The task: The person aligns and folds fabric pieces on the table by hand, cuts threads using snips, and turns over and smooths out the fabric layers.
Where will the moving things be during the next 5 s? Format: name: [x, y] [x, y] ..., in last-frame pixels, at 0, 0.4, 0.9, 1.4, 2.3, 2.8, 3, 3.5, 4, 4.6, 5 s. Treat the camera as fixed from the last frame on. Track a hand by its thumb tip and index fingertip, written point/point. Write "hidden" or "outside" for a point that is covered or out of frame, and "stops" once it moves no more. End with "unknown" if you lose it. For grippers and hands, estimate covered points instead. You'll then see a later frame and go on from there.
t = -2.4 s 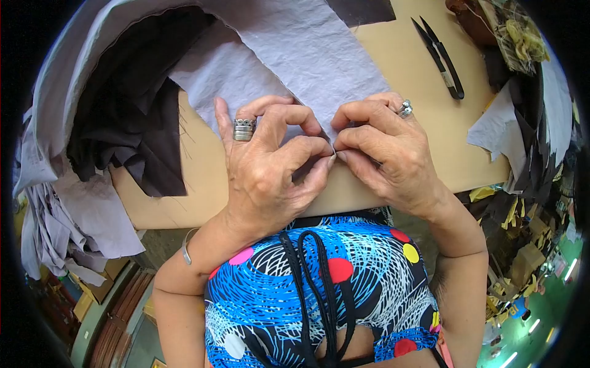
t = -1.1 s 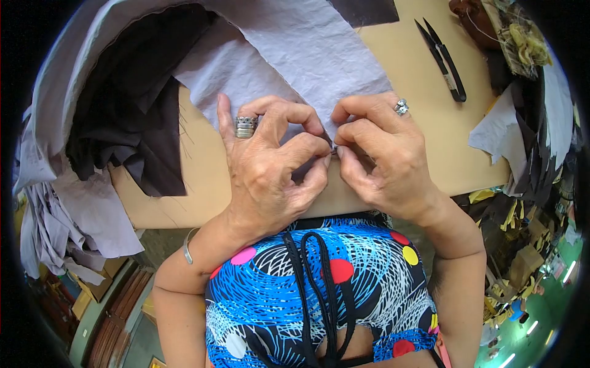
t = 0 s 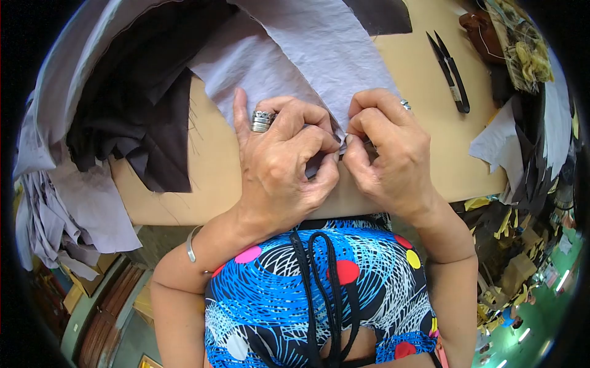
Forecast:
left hand: [324, 157]/[326, 155] [325, 151]/[322, 149] [321, 151]/[321, 149] [322, 149]/[321, 149] [316, 157]/[315, 153] [296, 161]/[329, 144] [299, 154]/[341, 137] [305, 162]/[340, 139] [304, 158]/[338, 134] [305, 165]/[344, 140] [305, 165]/[342, 138]
right hand: [350, 139]/[355, 130] [350, 147]/[356, 141] [342, 136]/[352, 128] [343, 141]/[349, 129] [342, 111]/[358, 105] [393, 83]/[396, 39] [387, 84]/[394, 52] [381, 86]/[385, 52] [391, 87]/[388, 44] [386, 91]/[384, 56] [450, 68]/[454, 40]

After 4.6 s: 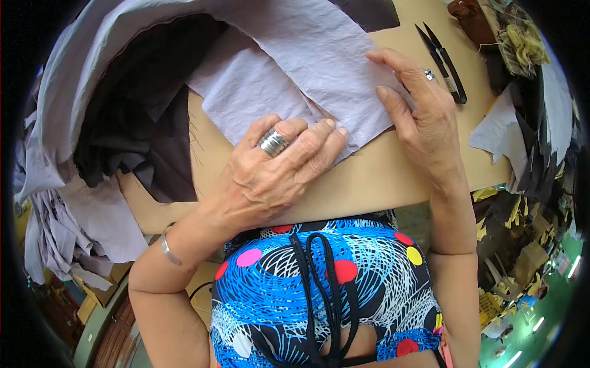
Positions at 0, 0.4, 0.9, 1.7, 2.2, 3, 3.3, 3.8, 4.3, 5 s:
black thread snips: [443, 63] [443, 63] [441, 57] [388, 108] [389, 137] [413, 92] [383, 115] [319, 83] [310, 78] [374, 31]
lavender seamed fabric piece: [281, 69] [284, 65] [281, 56] [281, 57] [282, 59] [281, 62] [282, 62] [275, 60] [270, 59] [261, 70]
left hand: [306, 168]/[341, 142] [305, 169]/[339, 140] [306, 164]/[349, 143] [304, 147]/[332, 115] [302, 154]/[339, 124] [320, 179]/[348, 143] [331, 181]/[354, 143] [333, 183]/[355, 150] [334, 186]/[354, 153] [338, 191]/[359, 157]
right hand: [379, 89]/[373, 54] [443, 59]/[444, 30] [445, 68]/[443, 44] [374, 124]/[374, 100] [364, 155]/[372, 133] [409, 114]/[406, 73] [390, 125]/[376, 87] [347, 101]/[341, 85] [338, 100]/[336, 82] [261, 41]/[259, 27]

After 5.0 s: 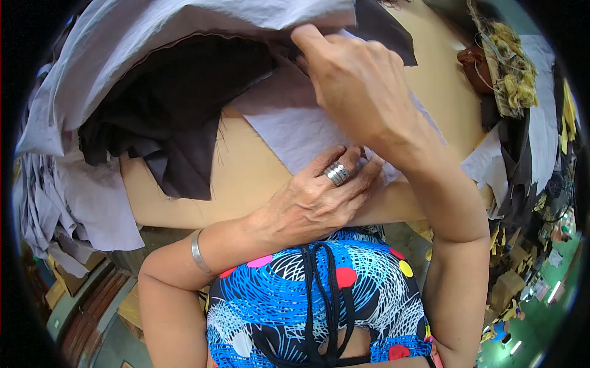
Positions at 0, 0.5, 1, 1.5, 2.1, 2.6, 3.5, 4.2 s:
black thread snips: [397, 70] [425, 56] [439, 76] stops
lavender seamed fabric piece: [295, 83] [317, 83] [319, 88] [322, 89] [325, 91] stops
left hand: [347, 202]/[369, 173] [341, 193]/[370, 169] [334, 171]/[368, 150] [337, 175]/[363, 151] [338, 175]/[366, 150] [337, 174]/[365, 156] [331, 170]/[346, 155] [330, 170]/[349, 160]
right hand: [309, 58]/[312, 46] [432, 68]/[433, 51] [389, 102]/[387, 58] [398, 105]/[391, 62] [401, 109]/[390, 64] [400, 105]/[386, 60] [390, 101]/[375, 60] [388, 96]/[370, 61]

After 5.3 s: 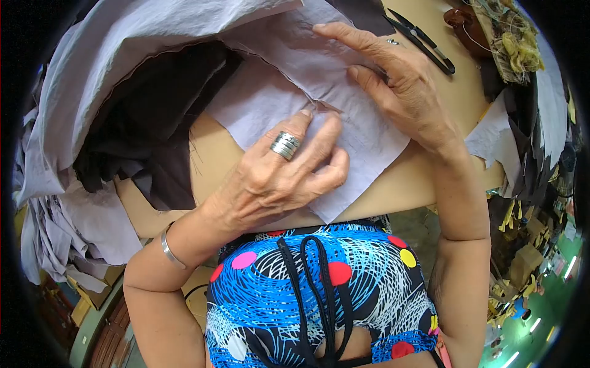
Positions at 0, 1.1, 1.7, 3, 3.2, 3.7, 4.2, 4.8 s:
lavender seamed fabric piece: [287, 78] [278, 68] [280, 69] [275, 62] [274, 62] [278, 62] [283, 62] [279, 59]
left hand: [313, 160]/[326, 149] [300, 157]/[310, 137] [299, 148]/[311, 137] [284, 140]/[293, 128] [284, 136]/[292, 125] [288, 135]/[297, 122] [285, 144]/[302, 125] [283, 131]/[294, 122]
right hand: [358, 70]/[321, 28] [347, 64]/[304, 4] [345, 64]/[305, 9] [330, 42]/outside [332, 41]/outside [334, 42]/outside [340, 44]/outside [334, 37]/outside

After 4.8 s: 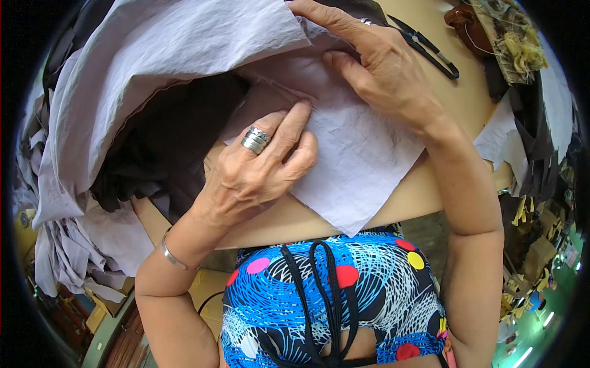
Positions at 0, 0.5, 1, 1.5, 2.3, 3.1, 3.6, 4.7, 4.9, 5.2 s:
black thread snips: [426, 48] [426, 48] [426, 48] [426, 48] [428, 36] [298, 86] [302, 93] [394, 18] [401, 21] [414, 26]
lavender seamed fabric piece: [282, 81] [279, 80] [259, 54] [261, 61] [255, 60] [263, 68] [264, 69] [260, 62] [264, 64] [266, 64]
left hand: [292, 149]/[301, 141] [304, 167]/[312, 155] [206, 45]/[199, 26] [268, 137]/[275, 114] [269, 135]/[291, 103] [304, 153]/[299, 114] [305, 154]/[307, 112] [273, 138]/[284, 116] [277, 144]/[296, 122] [283, 147]/[302, 120]
right hand: [335, 53]/outside [336, 64]/[295, 11] [341, 72]/[301, 29] [340, 72]/[306, 27] [412, 43]/[401, 16] [323, 98]/[290, 75] [332, 103]/[304, 84] [402, 29]/[394, 5] [375, 23]/outside [317, 59]/[292, 1]

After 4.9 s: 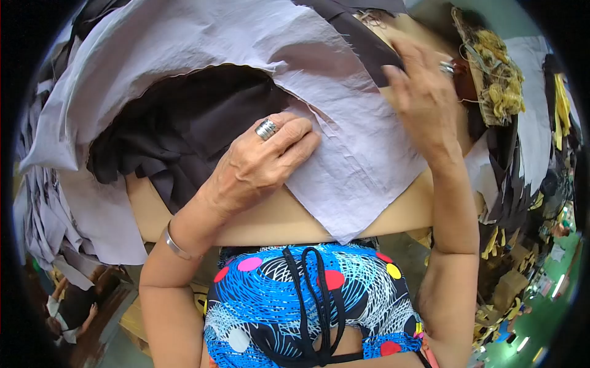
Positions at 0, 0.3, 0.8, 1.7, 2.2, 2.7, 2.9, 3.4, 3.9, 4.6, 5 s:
black thread snips: [410, 69] [420, 76] stops
left hand: [291, 152]/[314, 136] [296, 156]/[317, 136] [293, 157]/[322, 138] [305, 163]/[323, 151] [309, 169]/[324, 156] [281, 143]/[308, 129] [286, 144]/[310, 130] [294, 150]/[312, 140] [289, 144]/[309, 139] [297, 141]/[302, 137] [299, 143]/[301, 136]
right hand: [390, 68]/[393, 33] [338, 87]/[332, 35] [341, 78]/[333, 25] [341, 77]/[331, 28] [341, 79]/[330, 31] [340, 70]/[330, 10] [339, 71]/[330, 12] [338, 74]/[328, 16] [338, 69]/[329, 12] [341, 119]/[317, 55] [350, 135]/[336, 63]

